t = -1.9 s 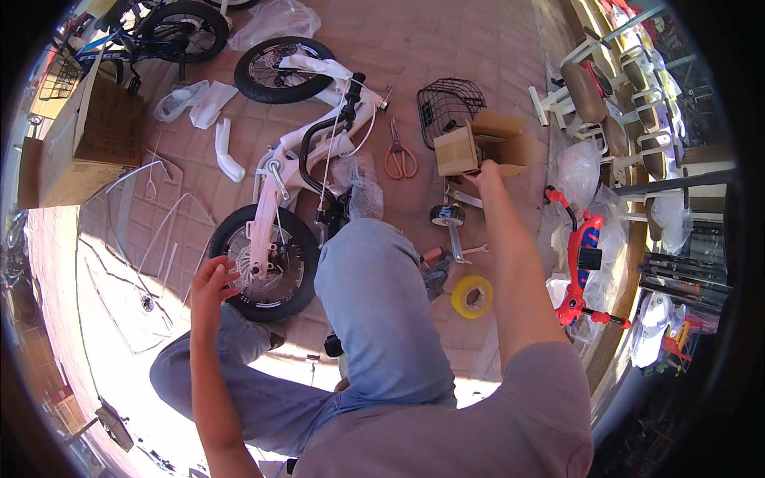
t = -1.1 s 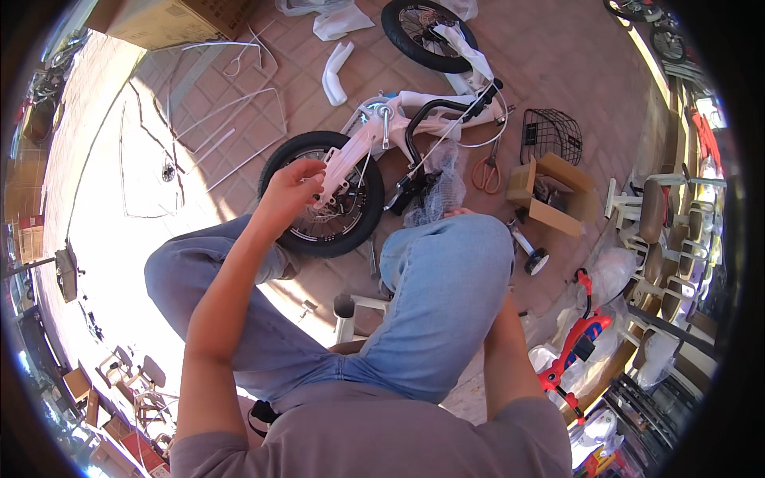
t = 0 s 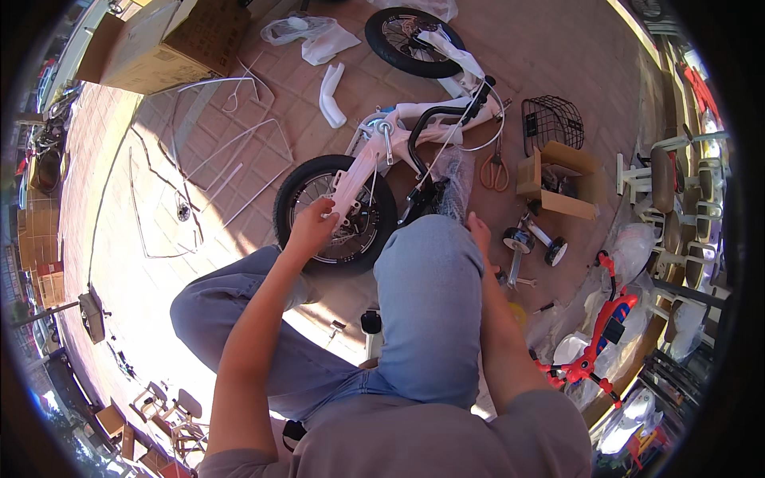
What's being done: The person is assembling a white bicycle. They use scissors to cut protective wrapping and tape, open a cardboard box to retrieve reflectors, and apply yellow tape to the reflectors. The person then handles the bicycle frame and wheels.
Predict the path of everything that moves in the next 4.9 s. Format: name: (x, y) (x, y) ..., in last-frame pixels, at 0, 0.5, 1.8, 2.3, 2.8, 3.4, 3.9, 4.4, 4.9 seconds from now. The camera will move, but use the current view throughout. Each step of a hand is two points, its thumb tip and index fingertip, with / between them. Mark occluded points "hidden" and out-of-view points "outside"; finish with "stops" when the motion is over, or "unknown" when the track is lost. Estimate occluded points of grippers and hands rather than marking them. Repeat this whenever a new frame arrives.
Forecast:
white bicycle: (385, 134) (388, 139) (394, 132) (404, 96) (385, 101) (374, 106) (379, 83) (408, 94) (395, 92)
black handlebar: (428, 116) (428, 116) (428, 116) (428, 116) (428, 116) (428, 116) (428, 116) (372, 44) (315, 38)
left hand: (340, 218)/(336, 207) (359, 230)/(350, 219) (362, 188)/(341, 187) (369, 168)/(380, 177) (329, 135)/(328, 136) (347, 80)/(335, 63) (359, 78)/(342, 55) (365, 88)/(358, 100) (299, 60)/(308, 82)
right hand: (463, 216)/(466, 214) (463, 218)/(464, 216) (496, 153)/(473, 155) (437, 40)/(425, 63) (398, 47)/(419, 68) (353, 67)/(393, 52) (379, 71)/(393, 64) (406, 73)/(424, 48) (425, 72)/(450, 50)

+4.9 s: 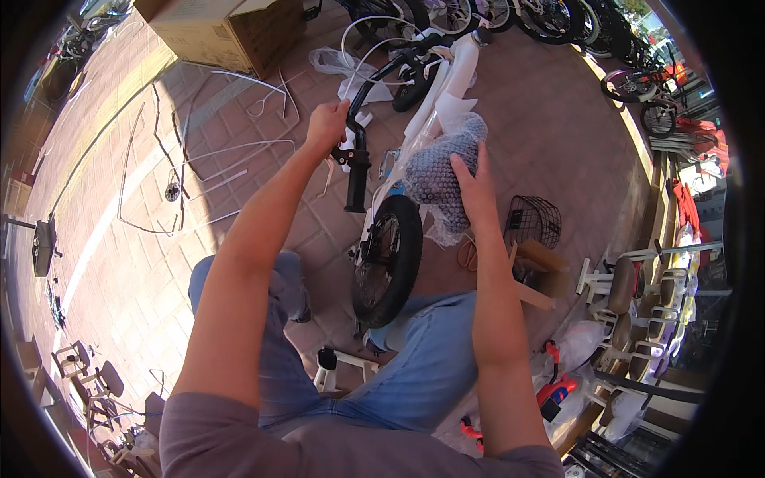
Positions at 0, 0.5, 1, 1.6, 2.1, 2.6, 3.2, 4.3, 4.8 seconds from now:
white bicycle: (416, 161) (420, 154) (403, 158) (392, 171) (410, 165) (411, 157) (413, 156) (401, 155) (400, 145)
black handlebar: (368, 86) (314, 75) (299, 87) (328, 109) stops
round black axle cap: (405, 263) (405, 263) (405, 263) (405, 263) (405, 263) (410, 239) (415, 232) (410, 234) (447, 270)
left hand: (350, 101)/(348, 124) (277, 89)/(271, 103) (278, 96)/(268, 100) (351, 168)/(346, 162) (419, 142)/(415, 110) (406, 122)/(405, 98) (396, 112)/(396, 94) (417, 121)/(403, 82) (420, 123)/(406, 91)
right hand: (456, 158)/(479, 144) (464, 165)/(485, 150) (457, 158)/(481, 145) (406, 126)/(436, 106) (431, 110)/(451, 96) (404, 230)/(399, 231) (398, 240)/(397, 222) (397, 248)/(394, 226) (449, 267)/(443, 261)

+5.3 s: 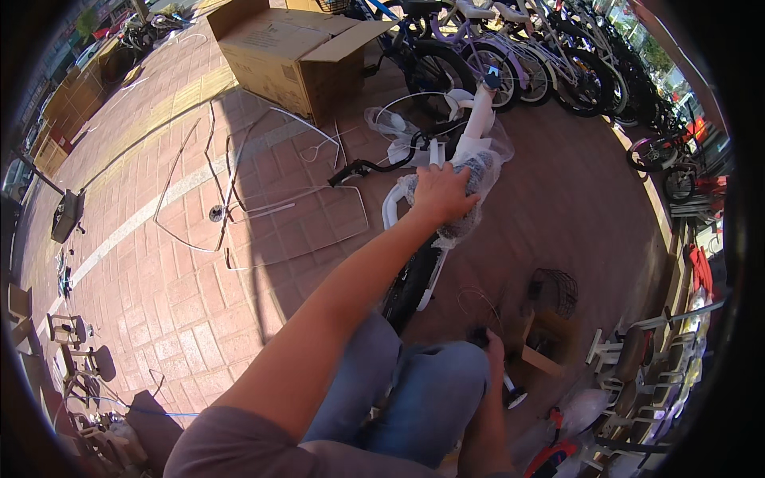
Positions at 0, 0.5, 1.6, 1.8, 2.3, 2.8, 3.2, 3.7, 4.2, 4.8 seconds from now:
left hand: (477, 199)/(465, 177) (488, 204)/(478, 177) (378, 275)/(379, 269) (393, 292)/(395, 279) (392, 286)/(388, 288) (377, 288)/(384, 284) (379, 287)/(386, 281) (378, 280)/(381, 280) (376, 286)/(383, 279) (384, 283)/(385, 283)
right hand: (487, 329)/(482, 326) (614, 84)/(634, 48) (481, 194)/(484, 189) (482, 194)/(485, 189) (480, 192)/(484, 188) (474, 187)/(477, 183) (469, 185)/(474, 182) stops

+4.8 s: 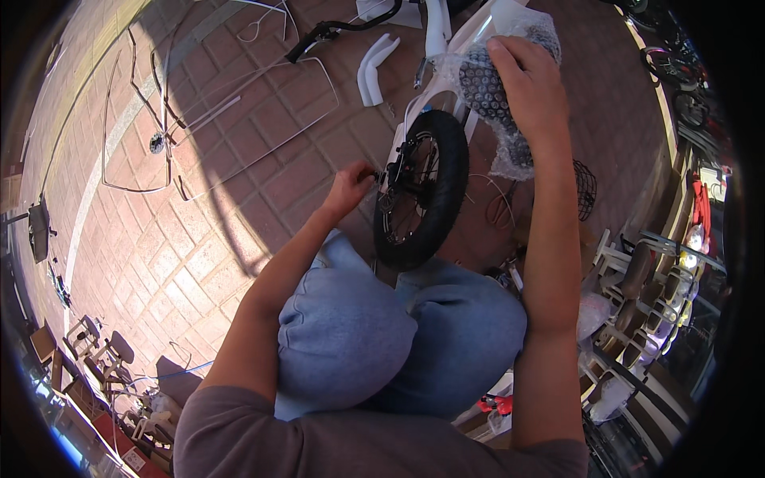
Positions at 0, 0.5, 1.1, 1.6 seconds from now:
left hand: (371, 177)/(371, 174) (375, 163)/(385, 165) stops

